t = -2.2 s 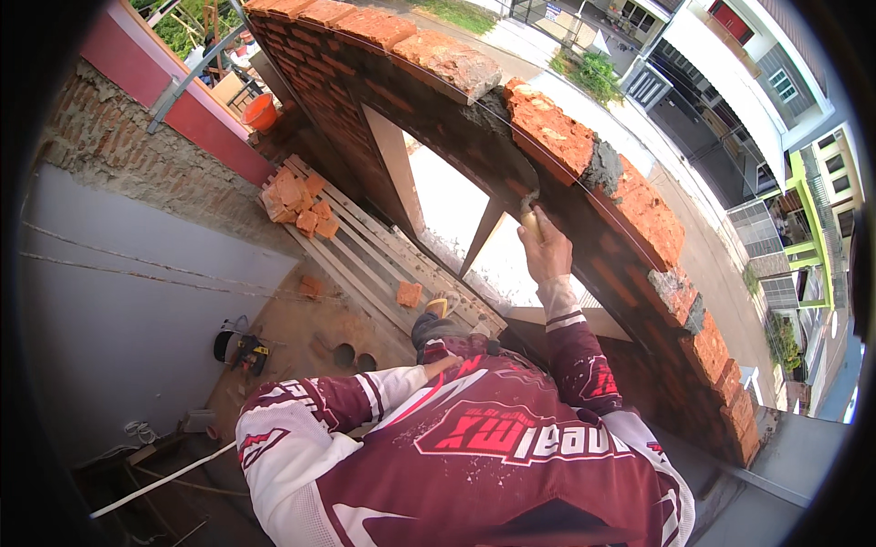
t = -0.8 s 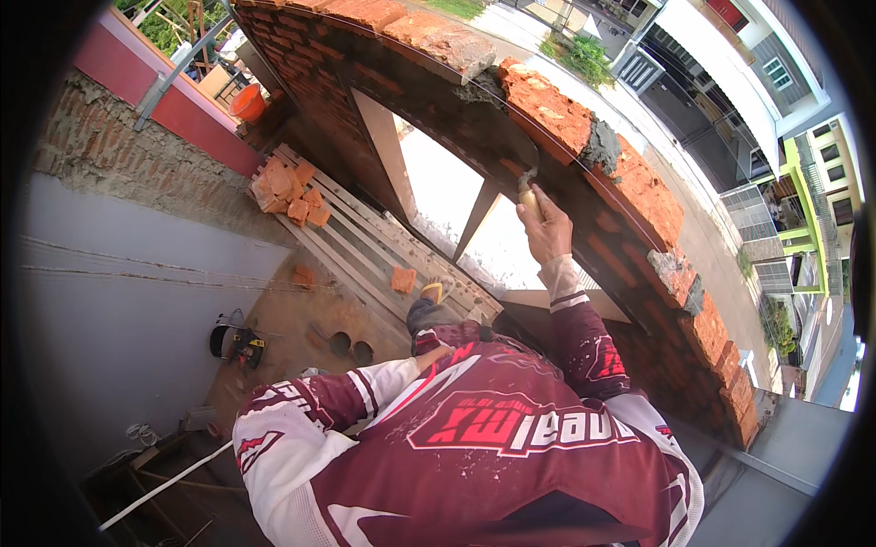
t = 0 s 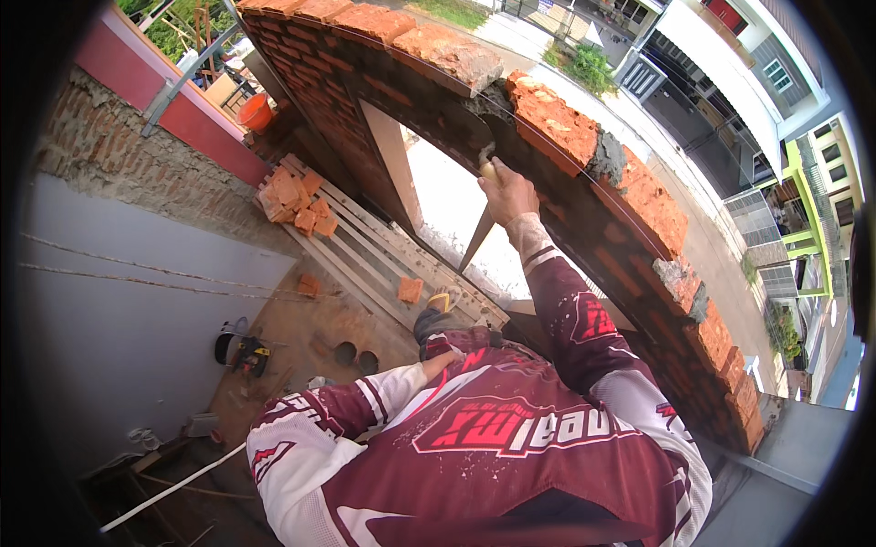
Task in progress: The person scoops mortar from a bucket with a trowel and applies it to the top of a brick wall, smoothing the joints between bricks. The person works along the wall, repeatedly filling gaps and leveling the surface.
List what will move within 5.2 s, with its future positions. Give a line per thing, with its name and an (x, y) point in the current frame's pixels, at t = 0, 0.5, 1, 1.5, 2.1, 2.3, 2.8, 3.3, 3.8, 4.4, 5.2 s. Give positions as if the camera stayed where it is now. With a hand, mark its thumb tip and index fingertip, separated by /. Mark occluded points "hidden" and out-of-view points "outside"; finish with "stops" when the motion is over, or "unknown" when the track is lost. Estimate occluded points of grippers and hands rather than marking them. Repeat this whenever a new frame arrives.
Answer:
steel trowel with wooden handle: (486, 142) (532, 190) (574, 219) (596, 247) (625, 285) (595, 274) (610, 293) (614, 283) (625, 299) (624, 280) (597, 263)
right hand: (483, 182)/(496, 161) (524, 233)/(538, 210) (567, 257)/(579, 237) (585, 289)/(600, 269) (603, 321)/(616, 303) (583, 313)/(594, 296) (596, 328)/(609, 315) (605, 317)/(618, 304) (614, 334)/(624, 321) (618, 314)/(627, 302) (591, 298)/(604, 287)

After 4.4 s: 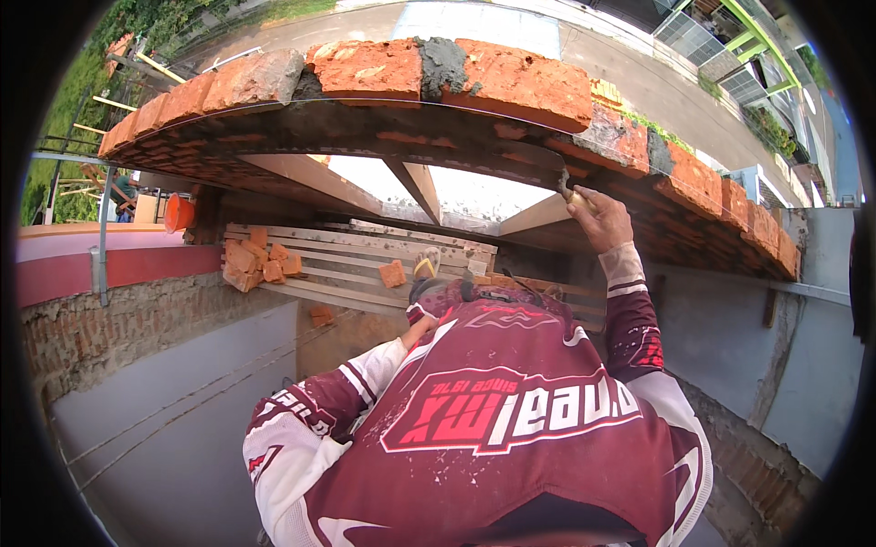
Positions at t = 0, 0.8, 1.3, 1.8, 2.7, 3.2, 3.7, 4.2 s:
steel trowel with wooden handle: (560, 170) (520, 168) (536, 190) (474, 173) (454, 159) (444, 155) (430, 147) (409, 139)
right hand: (572, 208)/(577, 189) (533, 207)/(542, 187) (549, 231)/(558, 214) (489, 205)/(492, 182) (470, 183)/(472, 161) (460, 180)/(467, 163) (449, 172)/(456, 157) (428, 164)/(443, 155)

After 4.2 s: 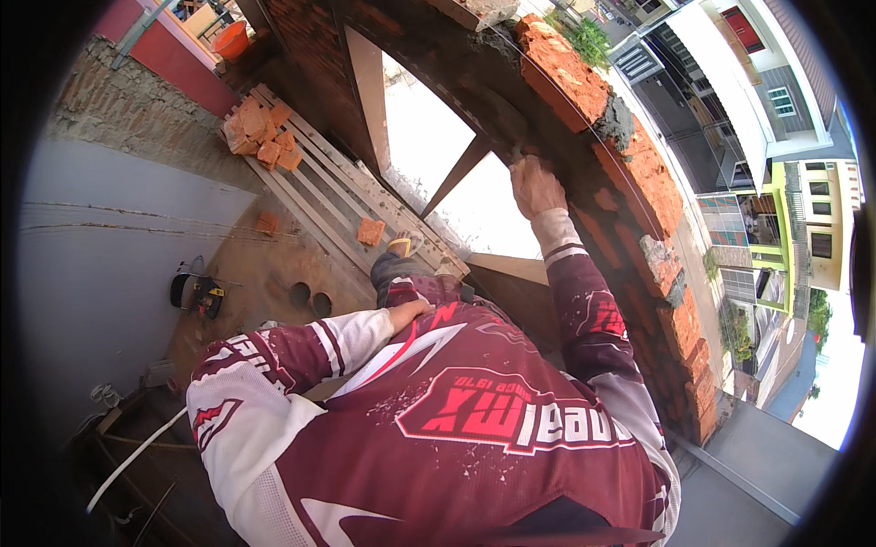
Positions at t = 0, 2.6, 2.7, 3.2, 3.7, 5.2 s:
steel trowel with wooden handle: (515, 139) (429, 59) (431, 61) (440, 77) (422, 68) (365, 22)
right hand: (515, 170)/(527, 172) (432, 93)/(441, 68) (432, 92)/(444, 71) (435, 103)/(449, 89) (423, 92)/(436, 77) (365, 45)/(381, 34)

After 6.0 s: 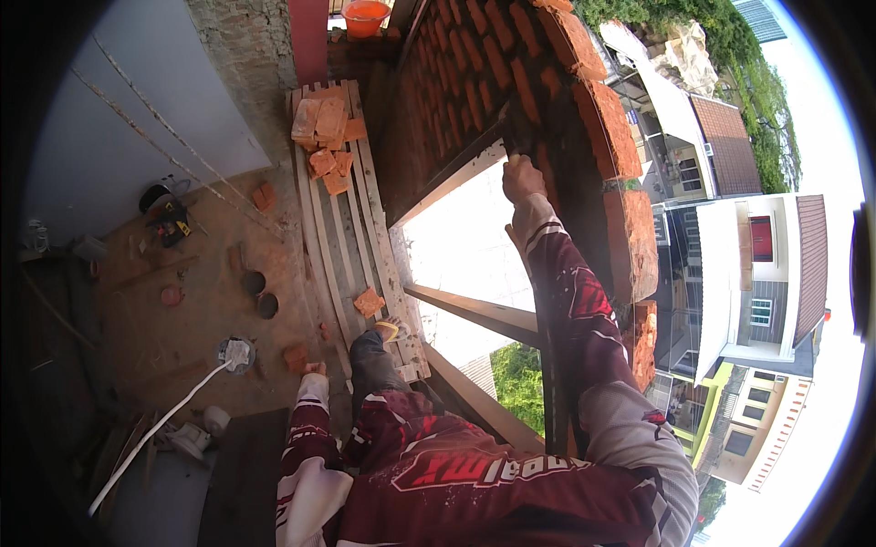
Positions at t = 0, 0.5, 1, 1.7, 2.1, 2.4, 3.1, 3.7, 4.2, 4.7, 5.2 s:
steel trowel with wooden handle: (512, 145) (518, 134) (519, 165) (531, 229) (542, 275) (550, 311) (554, 391) (559, 407) (566, 401) (558, 398) (559, 421)
left hand: (323, 362)/(320, 367) (325, 358)/(322, 363) (327, 354)/(324, 358) (329, 340)/(326, 343) (337, 335)/(334, 337) (354, 339)/(349, 338) (359, 341)/(354, 339) (360, 336)/(356, 334) stops
right hand: (508, 162)/(522, 160) (506, 156)/(521, 154) (509, 188)/(526, 181) (515, 255)/(534, 240) (524, 303)/(543, 288) (527, 345)/(544, 331) (538, 419)/(552, 406) (541, 437)/(551, 427) (545, 429)/(562, 415) (543, 424)/(557, 410) (542, 444)/(558, 433)

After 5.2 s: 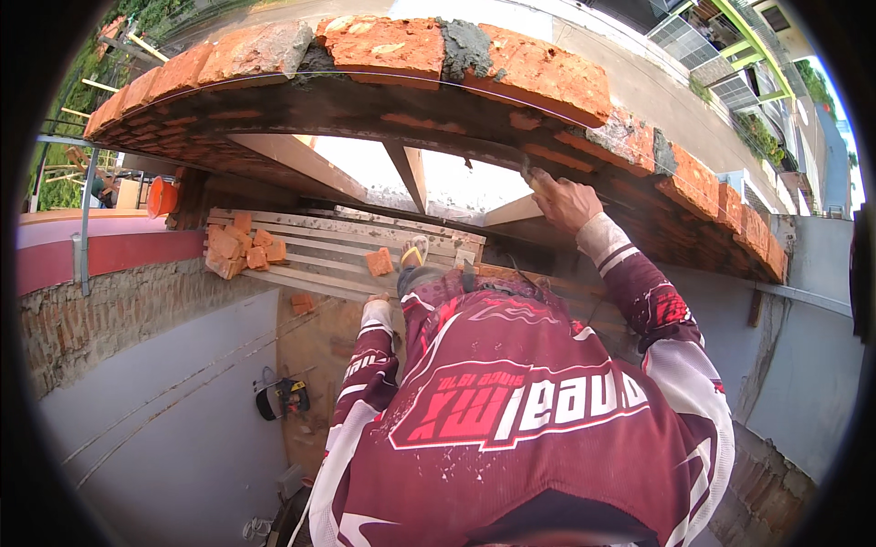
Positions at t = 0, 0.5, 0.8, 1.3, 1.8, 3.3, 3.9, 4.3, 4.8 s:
steel trowel with wooden handle: (516, 157) (533, 166) (525, 161) (515, 161) (534, 163) (594, 189) (628, 206) (639, 210) (638, 217)
right hand: (535, 194)/(535, 167) (553, 202)/(555, 177) (543, 200)/(547, 177) (538, 197)/(542, 179) (558, 198)/(562, 182) (625, 219)/(626, 211) (650, 232)/(652, 224) (658, 239)/(662, 230) (655, 245)/(657, 237)

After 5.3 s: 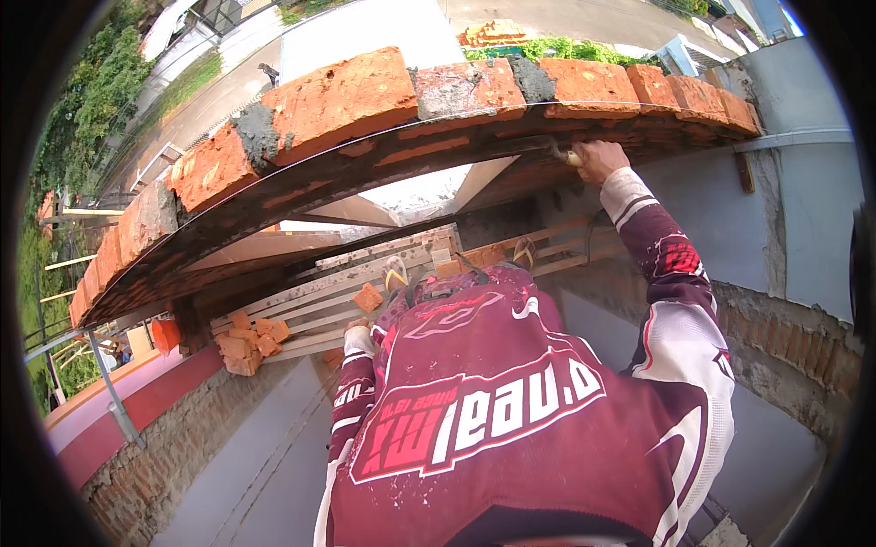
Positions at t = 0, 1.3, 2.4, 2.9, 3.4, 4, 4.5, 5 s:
steel trowel with wooden handle: (546, 146) (495, 151) (436, 155) (435, 159) (490, 154) (561, 147) (575, 160) (367, 239)
left hand: (364, 318)/(370, 326) (368, 325)/(369, 328) (376, 321)/(379, 325) (381, 329)/(383, 333) (380, 329)/(381, 332) (375, 324)/(377, 327) stops
right hand: (579, 165)/(580, 158) (535, 166)/(536, 160) (479, 176)/(480, 164) (483, 171)/(482, 162) (531, 168)/(529, 159) (594, 161)/(594, 153) (603, 177)/(604, 170) (399, 264)/(406, 256)

